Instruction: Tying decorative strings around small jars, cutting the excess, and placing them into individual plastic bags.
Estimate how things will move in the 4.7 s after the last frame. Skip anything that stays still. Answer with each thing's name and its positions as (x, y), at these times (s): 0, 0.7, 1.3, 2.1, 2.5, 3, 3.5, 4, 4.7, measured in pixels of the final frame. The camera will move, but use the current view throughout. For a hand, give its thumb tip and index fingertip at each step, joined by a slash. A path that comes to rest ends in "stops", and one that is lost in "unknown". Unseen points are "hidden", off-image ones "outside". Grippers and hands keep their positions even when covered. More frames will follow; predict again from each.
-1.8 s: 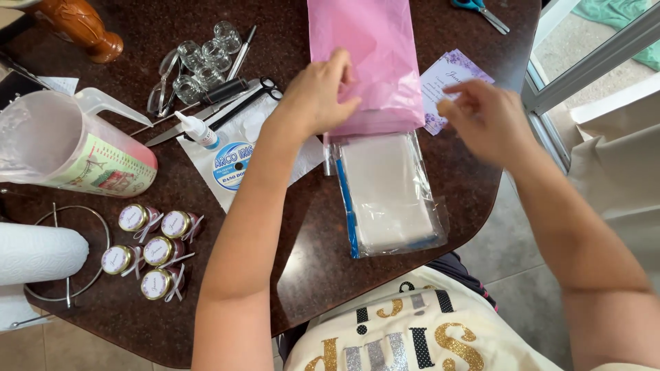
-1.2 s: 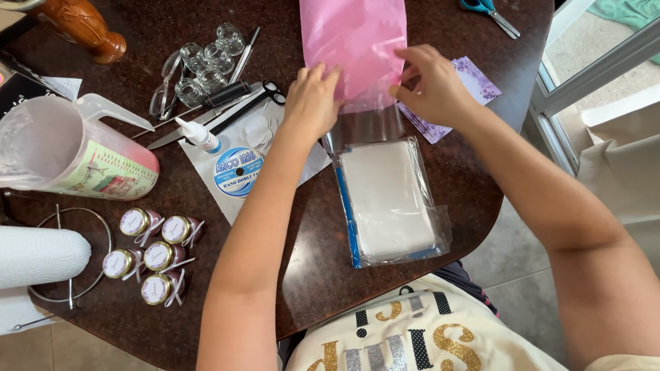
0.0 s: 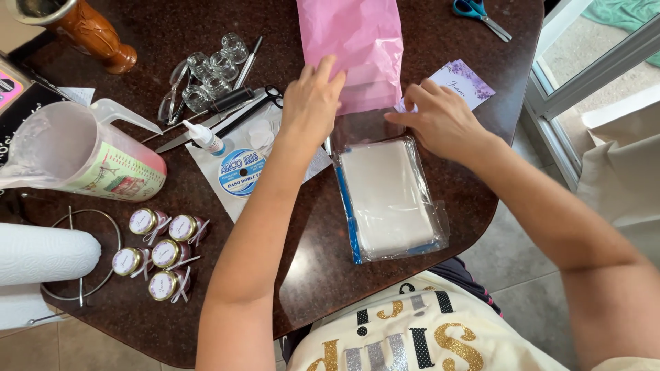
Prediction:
pink plastic bag: (351, 46) (351, 38) (349, 33) (356, 31) (355, 31) (344, 25) (334, 7) stops
stack of clear plastic bags: hidden hidden hidden hidden hidden (380, 60) (379, 72) (357, 120) (385, 191)
left hand: (336, 101)/(341, 72) (338, 64)/(342, 53) (371, 102)/(359, 75) (346, 49)/(345, 66) (341, 56)/(345, 69) (325, 60)/(335, 64) (303, 63)/(335, 73) (330, 129)/(333, 104) (385, 262)/(390, 250)
right hand: (412, 118)/(387, 115) (386, 47)/(389, 42) (404, 68)/(391, 43) (370, 76)/(388, 87) (384, 84)/(384, 88) (403, 11)/(397, 17) outside/(399, 8) (392, 71)/(390, 58) (372, 159)/(375, 134)

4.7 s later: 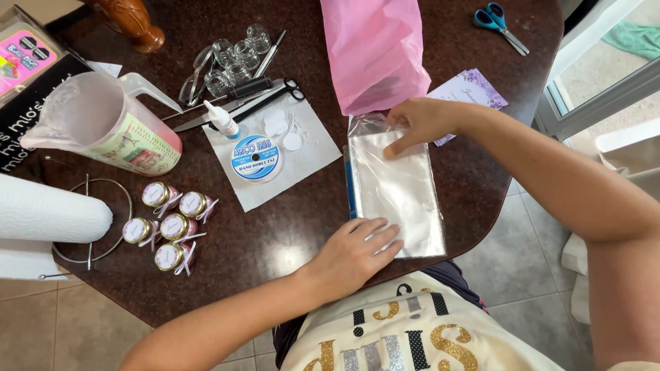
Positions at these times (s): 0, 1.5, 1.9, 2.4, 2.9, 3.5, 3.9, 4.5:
stack of clear plastic bags: (397, 188) (380, 57) (380, 56) (400, 81) (410, 128) (398, 123) stops
left hand: (392, 255)/(397, 244) (363, 124)/(361, 100) (363, 124)/(359, 102) (372, 103)/(383, 88) (406, 125)/(412, 139) (397, 129)/(403, 129) (398, 131)/(398, 142) (400, 123)/(403, 117)
right hand: (387, 156)/(392, 133) (440, 36)/(445, 26) (447, 30)/(426, 44) (387, 133)/(392, 100) (439, 69)/(456, 62) (439, 76)/(462, 64) (444, 66)/(445, 62) outside

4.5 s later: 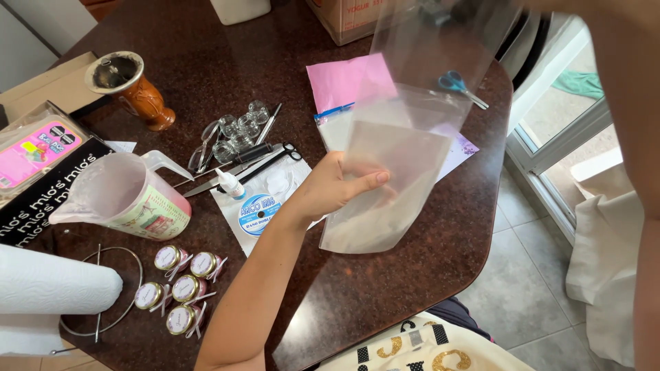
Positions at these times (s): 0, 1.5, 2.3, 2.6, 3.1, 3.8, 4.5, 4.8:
stack of clear plastic bags: (390, 177) (356, 135) stops
single clear plastic bag: (438, 54) (311, 196) (324, 190) (327, 182) (340, 192) (329, 198) (334, 201) (322, 194)
blue-handled scissors: (461, 89) (461, 89) (461, 89) (461, 89) (463, 92) (470, 52) (349, 142) (317, 187)
left hand: (390, 176)/(392, 171) (296, 160)/(284, 149) (328, 187)/(321, 171) (299, 194)/(305, 199) (304, 207)/(319, 220) (295, 204)/(310, 205) (302, 209)/(309, 216) (305, 204)/(305, 202)
right hand: (452, 30)/(454, 31) (321, 167)/(320, 149) (330, 169)/(336, 173) (353, 162)/(341, 105) (437, 95)/(466, 87) (468, 25)/(480, 32) (382, 119)/(363, 122) (332, 181)/(329, 168)

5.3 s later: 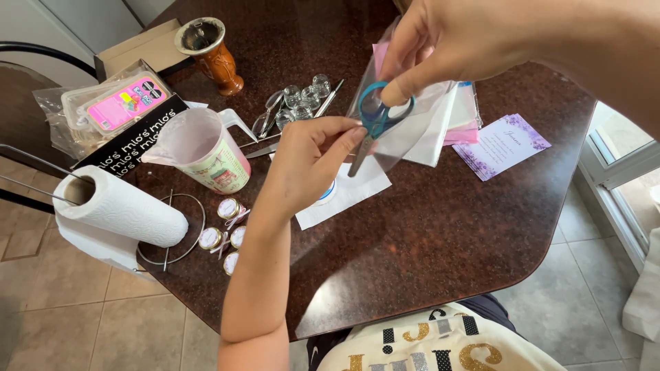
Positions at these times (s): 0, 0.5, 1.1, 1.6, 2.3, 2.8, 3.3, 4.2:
single clear plastic bag: (384, 122) (400, 138) (405, 200) (405, 191) outside (361, 370) (340, 314) (369, 262)
blue-handled scissors: (375, 124) (423, 142) (413, 165) (430, 94) (436, 99) stops
small gold-lidded jar with ribbon: (256, 217) (256, 217) (256, 217) (256, 217) (256, 217) (266, 216) (265, 199) (340, 224)
left hand: (362, 132)/(375, 137) (389, 159)/(349, 61) (367, 199)/(366, 201) (361, 202)/(363, 209) outside outside (315, 311)/(337, 312) (372, 239)/(362, 233)
right hand: (386, 103)/(385, 97) (424, 125)/(428, 115) (415, 156)/(407, 144) (447, 82)/(445, 83) (268, 212)/(267, 208) (273, 221)/(253, 211) (265, 216)/(268, 191) (328, 211)/(336, 204)

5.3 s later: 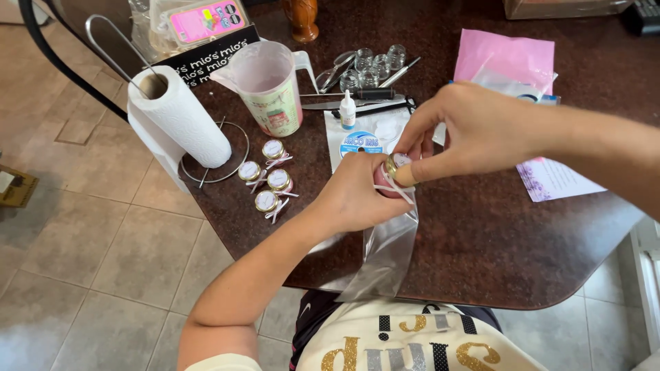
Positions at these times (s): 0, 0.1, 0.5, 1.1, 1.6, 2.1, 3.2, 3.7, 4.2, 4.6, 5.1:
single clear plastic bag: (387, 245) (392, 247) (405, 231) (429, 158) (407, 168) (399, 197) (402, 197) (409, 191) (409, 195) (402, 194) (394, 200)
small gold-lidded jar with ribbon: (394, 173) (398, 174) (439, 149) (432, 121) (438, 134) (422, 137) (407, 163) (406, 170) stops
left hand: (402, 200)/(380, 191) (405, 203)/(383, 194) (410, 212)/(392, 175) (413, 171)/(398, 171) (422, 164)/(418, 155) (453, 162)/(443, 152) (403, 193)/(402, 156) (399, 202)/(401, 159) (405, 196)/(399, 159) (400, 194)/(396, 162) (398, 195)/(398, 168)
right hand: (400, 179)/(400, 164) (406, 181)/(406, 167) (454, 160)/(447, 138) (434, 126)/(442, 112) (436, 159)/(431, 123) (443, 154)/(427, 136) (416, 171)/(410, 159) (412, 174)/(411, 162) (417, 171)/(415, 162) (414, 168)/(414, 159) (408, 168)/(412, 161)

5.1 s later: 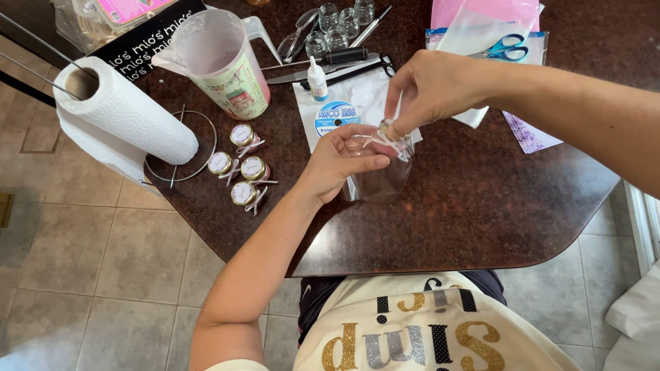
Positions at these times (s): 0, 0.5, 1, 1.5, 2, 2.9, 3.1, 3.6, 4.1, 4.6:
single clear plastic bag: (379, 170) (378, 159) (383, 159) (394, 137) (403, 141) (391, 135) (389, 136) (395, 138) (401, 131) (401, 134)
left hand: (383, 164)/(380, 134) (382, 148)/(375, 133) (387, 149)/(376, 134) (391, 141)/(391, 134) (390, 154)/(389, 147) (380, 139)/(379, 128) (378, 142)/(378, 136) (390, 151)/(388, 146) (364, 129)/(382, 129) (365, 128)/(379, 102)
right hand: (390, 135)/(394, 125) (412, 116)/(384, 111) (384, 150)/(402, 129) (383, 150)/(394, 118) (427, 105)/(427, 114) (384, 153)/(389, 118) (403, 143)/(408, 134) (398, 169)/(386, 132) (394, 157)/(399, 124) (384, 161)/(392, 126)

